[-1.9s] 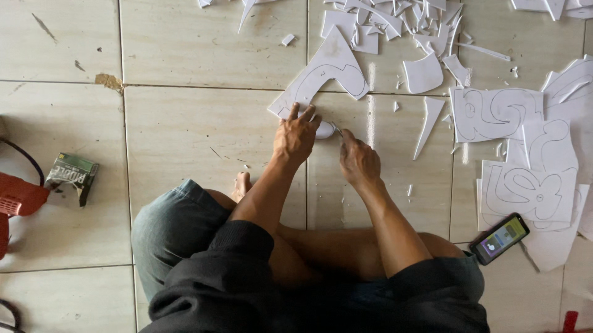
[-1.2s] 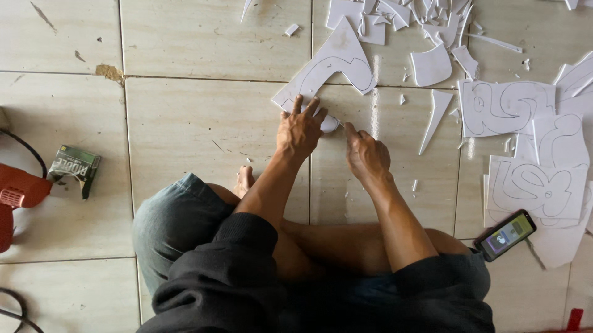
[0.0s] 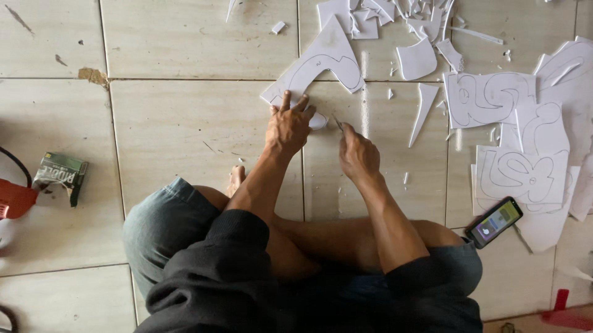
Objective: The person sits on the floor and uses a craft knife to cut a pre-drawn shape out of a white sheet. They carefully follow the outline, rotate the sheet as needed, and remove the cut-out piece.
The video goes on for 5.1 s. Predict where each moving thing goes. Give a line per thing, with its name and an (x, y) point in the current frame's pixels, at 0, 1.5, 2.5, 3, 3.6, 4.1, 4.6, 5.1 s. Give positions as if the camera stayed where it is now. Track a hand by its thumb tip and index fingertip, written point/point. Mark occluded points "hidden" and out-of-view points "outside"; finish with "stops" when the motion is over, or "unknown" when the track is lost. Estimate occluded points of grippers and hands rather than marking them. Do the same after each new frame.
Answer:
white foam sheet with drawn curved shape: (307, 69) (280, 83) (285, 82) (275, 89) (281, 87) (283, 86) (277, 92) (277, 90)
left hand: (307, 130)/(312, 110) (312, 133)/(313, 114) (314, 133)/(316, 113) (317, 132)/(313, 111) (315, 138)/(316, 115) (316, 137)/(318, 114) (323, 135)/(317, 113) (323, 133)/(317, 112)
right hand: (345, 139)/(342, 128) (339, 133)/(337, 121) (346, 135)/(340, 123) (342, 153)/(338, 140) (341, 132)/(335, 123) (353, 138)/(346, 130) (342, 132)/(340, 125) (345, 135)/(340, 128)

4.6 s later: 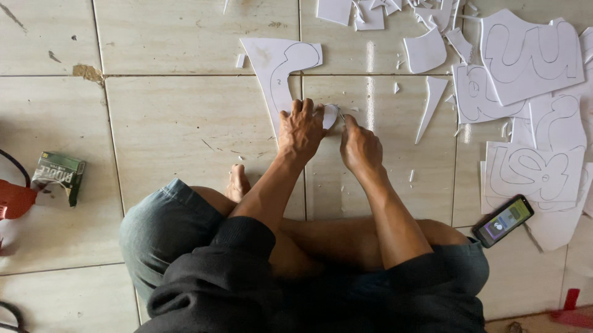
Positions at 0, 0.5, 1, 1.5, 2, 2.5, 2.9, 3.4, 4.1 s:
white foam sheet with drawn curved shape: (278, 88) (278, 87) (270, 90) (305, 127) (308, 150) (296, 147) (293, 143) stops
metal craft knife: (343, 116) (343, 119) (360, 113) (373, 104) (351, 112) (340, 116) stops
left hand: (326, 133)/(319, 109) (326, 131)/(320, 108) (327, 129)/(316, 106) (312, 131)/(315, 102) (315, 128)/(318, 104) (309, 128)/(326, 113) stops
right hand: (345, 130)/(343, 122) (349, 133)/(343, 125) (359, 127)/(356, 116) (373, 119)/(370, 108) (350, 124)/(344, 117) (345, 128)/(341, 116) (344, 130)/(342, 120) (348, 131)/(342, 127) (353, 134)/(346, 128)

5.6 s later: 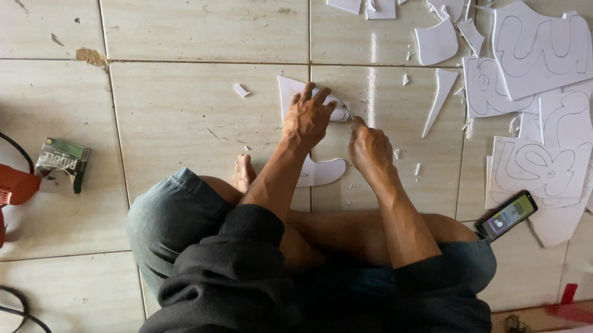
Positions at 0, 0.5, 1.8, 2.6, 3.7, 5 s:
white foam sheet with drawn curved shape: (298, 134) (298, 135) (295, 134) (295, 132) (331, 146) (328, 151)
left hand: (316, 121)/(333, 108) (318, 120)/(332, 108) (311, 125)/(330, 109) (314, 122)/(332, 108) (333, 129)/(323, 101) (326, 152)/(330, 107)
right hand: (357, 132)/(353, 126) (356, 137)/(353, 133) (353, 132)/(348, 119) (353, 138)/(350, 135) (355, 121)/(352, 103) (359, 125)/(352, 109)

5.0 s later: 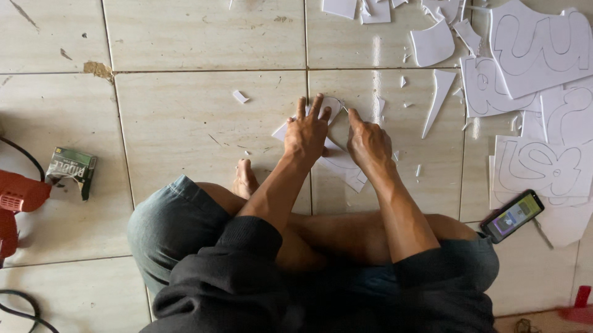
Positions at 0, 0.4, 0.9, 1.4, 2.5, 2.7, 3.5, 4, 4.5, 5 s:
white foam sheet with drawn curved shape: (326, 155) (328, 156) (332, 152) (332, 155) (339, 145) (338, 147) (339, 146) (337, 145) (338, 145) (334, 132)
metal craft knife: (347, 109) (347, 114) (359, 120) (346, 109) (343, 110) (341, 111) (342, 118) (341, 110) (339, 116) (414, 107)
left hand: (324, 157)/(327, 112) (322, 155)/(327, 113) (327, 154)/(328, 109) (325, 157)/(328, 111) (316, 151)/(322, 116) (316, 151)/(321, 114) (315, 151)/(322, 115) (316, 148)/(321, 113) (318, 149)/(322, 111) (312, 149)/(323, 108)
right hand: (356, 129)/(349, 114) (352, 137)/(347, 128) (357, 137)/(356, 120) (352, 126)/(346, 112) (346, 125)/(342, 112) (346, 128)/(340, 113) (342, 136)/(337, 130) (344, 129)/(339, 115) (338, 131)/(334, 127) (412, 119)/(411, 111)

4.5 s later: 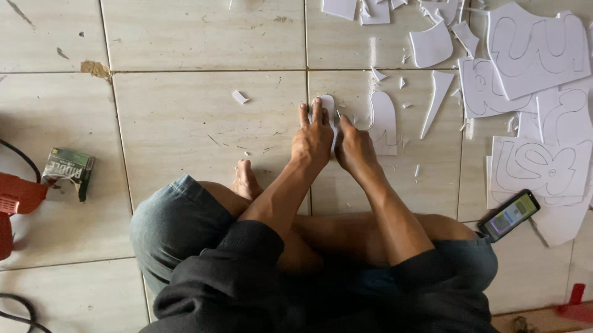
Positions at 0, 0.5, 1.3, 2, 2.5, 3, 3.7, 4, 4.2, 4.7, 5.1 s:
white foam sheet with drawn curved shape: (338, 144) (334, 131) (301, 110) stops
metal craft knife: (339, 116) (414, 107) (355, 118) (349, 114) (347, 112) (347, 115) (351, 140) (357, 120) (347, 113) (347, 112) (349, 137)
left hand: (318, 148)/(321, 110) (312, 148)/(322, 107) (315, 128)/(322, 109) (315, 121)/(328, 111) (317, 121)/(327, 111) (316, 124)/(327, 109) (318, 123)/(328, 110) stops
right hand: (338, 131)/(334, 126) (412, 119)/(411, 110) (357, 129)/(354, 120) (351, 130)/(350, 117) (351, 130)/(348, 119) (351, 136)/(349, 126) (355, 156)/(354, 146) (356, 135)/(355, 122) (351, 129)/(348, 120) (349, 128)/(347, 120) (354, 156)/(352, 146)

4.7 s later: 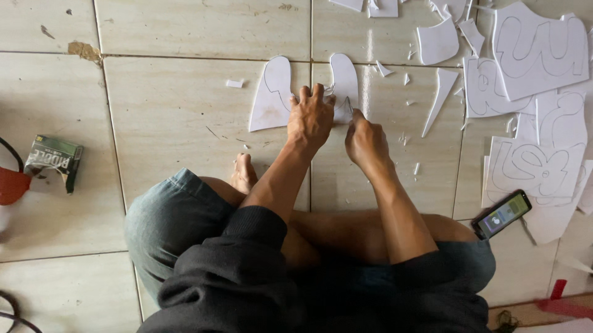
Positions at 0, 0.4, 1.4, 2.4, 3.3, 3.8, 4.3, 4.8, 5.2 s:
white foam sheet with drawn curved shape: (302, 107) (303, 108) (312, 77) stops
metal craft knife: (350, 107) (351, 134) (346, 119) (336, 125) (336, 123) (341, 131) (336, 121) (334, 119) (338, 129)
left hand: (323, 114)/(332, 105) (323, 118)/(332, 105) (310, 108)/(321, 95) (323, 125)/(329, 88) stops
right hand: (353, 124)/(350, 116) (356, 153)/(353, 143) (349, 133)/(337, 126) (340, 137)/(341, 126) (349, 142)/(343, 133) (354, 149)/(350, 143) (340, 138)/(341, 125) (342, 137)/(340, 126) (346, 143)/(345, 139)

